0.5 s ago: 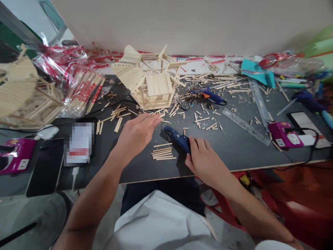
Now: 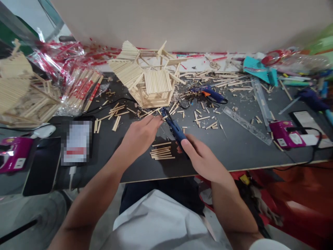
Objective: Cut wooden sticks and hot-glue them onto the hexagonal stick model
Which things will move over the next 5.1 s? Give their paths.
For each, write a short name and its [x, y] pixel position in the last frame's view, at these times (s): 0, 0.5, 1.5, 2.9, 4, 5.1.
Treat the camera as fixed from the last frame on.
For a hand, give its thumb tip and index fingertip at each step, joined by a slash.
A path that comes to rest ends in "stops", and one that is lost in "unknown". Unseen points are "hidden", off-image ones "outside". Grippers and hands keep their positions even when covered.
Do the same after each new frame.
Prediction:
blue-handled cutting pliers: [176, 131] [173, 129] [172, 128] [179, 140] stops
thin wooden stick: [163, 118] [162, 118] [161, 118] [184, 100] [176, 80] [177, 80]
left hand: [161, 122]/[162, 121] [160, 124]/[161, 124] [156, 123]/[162, 121] [185, 93]/[184, 102] [170, 73]/[169, 77] [172, 72]/[170, 75]
right hand: [182, 138]/[175, 142] [178, 138]/[173, 143] [176, 136]/[176, 148] [183, 103]/[187, 105] [175, 91]/[171, 93] [174, 90]/[173, 88]

